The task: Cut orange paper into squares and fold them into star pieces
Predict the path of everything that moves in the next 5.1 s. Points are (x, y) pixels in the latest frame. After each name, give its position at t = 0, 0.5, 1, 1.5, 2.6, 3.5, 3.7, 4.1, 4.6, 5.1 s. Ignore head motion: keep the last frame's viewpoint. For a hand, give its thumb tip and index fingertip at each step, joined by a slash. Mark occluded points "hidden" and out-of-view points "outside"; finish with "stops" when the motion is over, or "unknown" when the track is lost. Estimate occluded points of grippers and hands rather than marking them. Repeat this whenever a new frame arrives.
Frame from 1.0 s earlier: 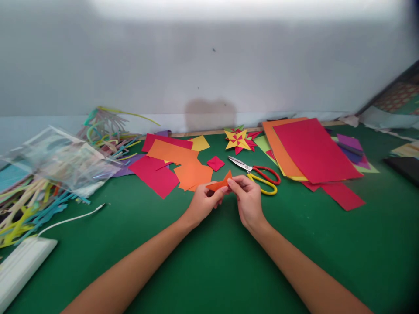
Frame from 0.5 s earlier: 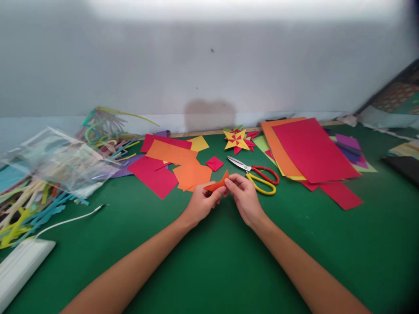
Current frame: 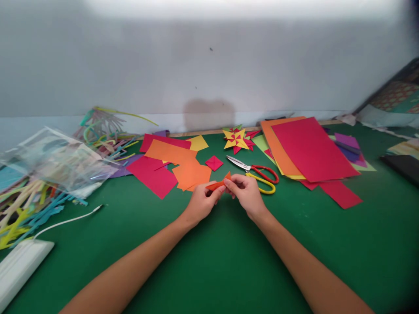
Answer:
folded orange paper piece: (219, 184) (219, 185) (218, 184) (222, 186) (229, 184) (221, 187) (221, 186) (218, 186) (218, 186) (217, 190)
left hand: (225, 186)/(218, 199) (226, 187)/(221, 199) (224, 186)/(217, 201) (222, 185)/(216, 198) (218, 191)/(228, 188) (217, 187)/(216, 188) (217, 187)/(216, 188) (214, 183)/(212, 185) (217, 186)/(219, 183) (216, 186)/(220, 185)
right hand: (224, 179)/(225, 188) (228, 176)/(224, 177) (220, 181)/(222, 192) (223, 179)/(230, 194) (230, 176)/(236, 190) (223, 186)/(222, 189) (223, 186)/(222, 187) (225, 182)/(225, 183) (222, 185)/(221, 187) (222, 186)/(220, 191)

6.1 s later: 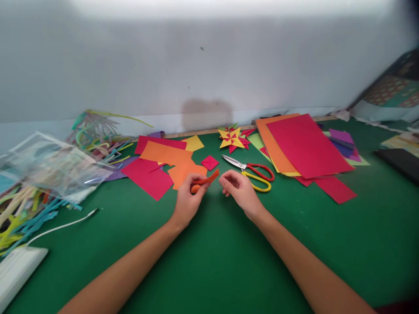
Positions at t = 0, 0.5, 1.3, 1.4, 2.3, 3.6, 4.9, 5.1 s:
folded orange paper piece: (206, 181) (214, 181) (209, 184) (209, 184) (212, 175) stops
left hand: (208, 183)/(206, 181) (210, 184)/(212, 174) (208, 181)/(196, 159) (207, 180)/(207, 170) (212, 184)/(210, 176) (210, 181)/(204, 170) (213, 185)/(216, 180) (212, 185)/(214, 178)
right hand: (221, 177)/(222, 183) (216, 188)/(213, 188) (218, 192)/(211, 193) (218, 191)/(211, 193) (217, 182)/(220, 181) (219, 180)/(223, 177) (217, 183)/(221, 182) (216, 182)/(218, 185)

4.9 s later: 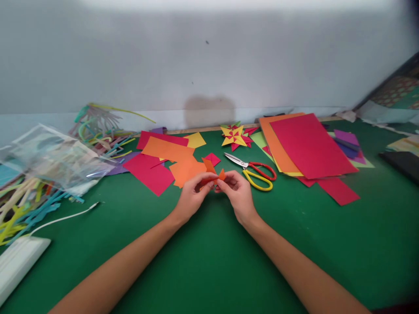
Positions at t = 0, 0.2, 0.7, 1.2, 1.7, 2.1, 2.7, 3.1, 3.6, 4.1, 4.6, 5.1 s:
left hand: (214, 183)/(217, 178) (213, 182)/(215, 175) (214, 183)/(213, 171) (215, 184)/(214, 172) (212, 181)/(209, 165) (209, 179)/(208, 168) (214, 181)/(214, 182) (213, 181)/(210, 185) (211, 179)/(209, 185) (213, 183)/(212, 169) (213, 182)/(216, 170) (212, 183)/(217, 172)

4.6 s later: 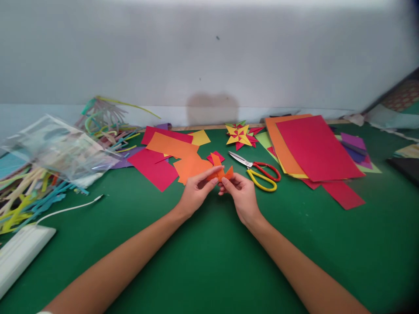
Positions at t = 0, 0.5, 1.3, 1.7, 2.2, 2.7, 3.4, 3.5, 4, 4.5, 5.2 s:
left hand: (219, 179)/(222, 168) (218, 181)/(223, 170) (218, 182)/(221, 173) (219, 182)/(220, 169) (220, 180)/(214, 184) (216, 178)/(213, 186) (218, 178)/(214, 185) (217, 178)/(213, 185) (218, 178)/(215, 183) (217, 178)/(211, 187) (217, 178)/(211, 186)
right hand: (222, 178)/(220, 179) (223, 178)/(221, 182) (222, 180)/(220, 182) (220, 182)/(224, 186) (223, 179)/(227, 182) (223, 179)/(226, 182) (222, 180)/(227, 183) (222, 179)/(225, 183) (222, 180)/(225, 185) (215, 186)/(218, 190) (214, 187)/(217, 189)

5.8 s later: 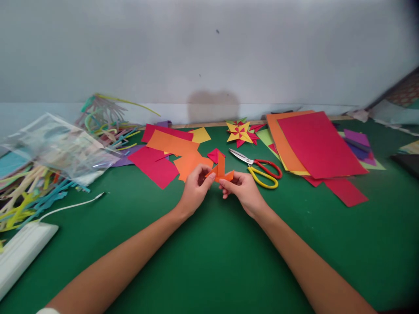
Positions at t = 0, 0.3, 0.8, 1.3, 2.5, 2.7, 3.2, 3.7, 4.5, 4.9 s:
left hand: (215, 174)/(212, 173) (219, 179)/(227, 174) (219, 177)/(224, 171) (218, 179)/(224, 172) (218, 176)/(214, 181) (218, 176)/(213, 183) (216, 174)/(212, 179) (216, 173)/(216, 179) (220, 177)/(218, 181) (221, 181)/(220, 182)

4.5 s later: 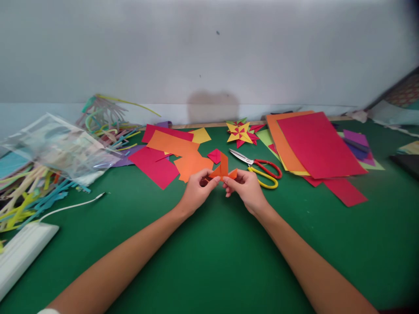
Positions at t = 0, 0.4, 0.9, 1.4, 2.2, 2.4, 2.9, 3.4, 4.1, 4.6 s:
folded orange paper piece: (223, 170) (224, 173) (226, 172) (225, 172) (227, 173) (229, 175) (229, 173) (229, 172) (224, 171) (217, 185)
right hand: (223, 177)/(224, 181) (223, 181)/(222, 181) (222, 180)/(228, 182) (221, 180)/(227, 181) (222, 181)/(222, 179) (223, 184)/(219, 180) (221, 181)/(220, 175) (222, 178)/(222, 177) (222, 179)/(221, 176) (223, 183)/(215, 174)

